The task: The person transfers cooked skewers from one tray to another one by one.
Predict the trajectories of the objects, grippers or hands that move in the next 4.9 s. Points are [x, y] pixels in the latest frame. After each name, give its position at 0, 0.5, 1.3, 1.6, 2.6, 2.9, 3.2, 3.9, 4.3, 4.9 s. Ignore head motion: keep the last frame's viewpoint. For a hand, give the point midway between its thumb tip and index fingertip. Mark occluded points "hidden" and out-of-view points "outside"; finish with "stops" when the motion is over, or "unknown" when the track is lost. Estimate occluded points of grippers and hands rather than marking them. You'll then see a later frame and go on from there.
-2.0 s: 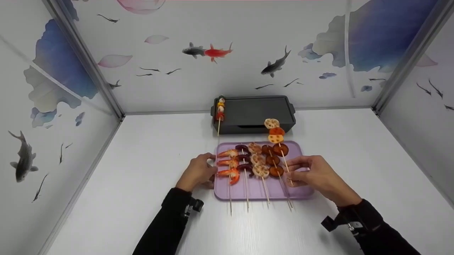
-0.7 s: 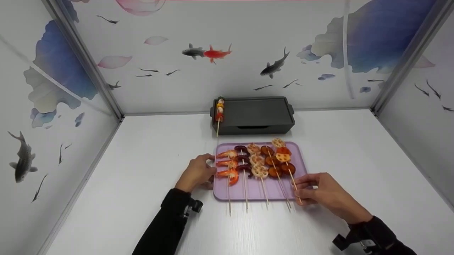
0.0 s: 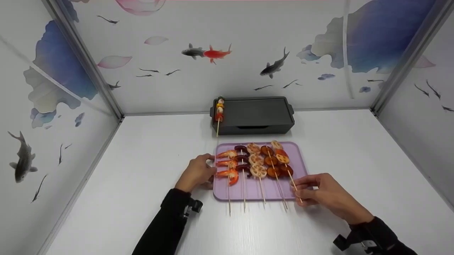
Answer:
right hand: [297, 189] [298, 188] [299, 187] [298, 188] [299, 178] [295, 167] [288, 156] [267, 132] [253, 126] [237, 123]

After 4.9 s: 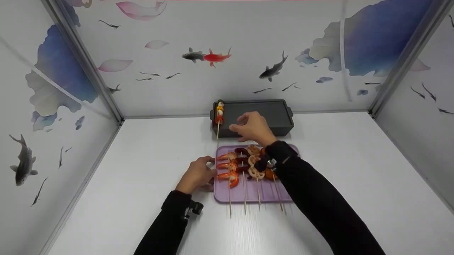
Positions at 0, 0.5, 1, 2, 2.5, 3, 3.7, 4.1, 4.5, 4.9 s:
colorful mixed vegetable skewer: [219, 118] [219, 118] [219, 117] [223, 118] [229, 117] [236, 116] [251, 119] [262, 128] [270, 136] [279, 144]
right hand: [237, 126] [225, 127] [221, 131] [228, 131] [236, 130] [244, 131] [260, 138] [272, 147] [280, 157] [290, 167]

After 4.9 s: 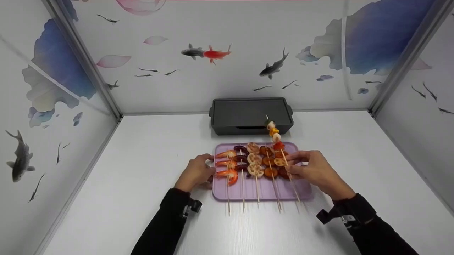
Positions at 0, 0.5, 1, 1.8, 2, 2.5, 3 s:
colorful mixed vegetable skewer: [278, 142] [290, 150] [296, 158] [299, 165] stops
right hand: [289, 165] [301, 173] [306, 180] [309, 188] stops

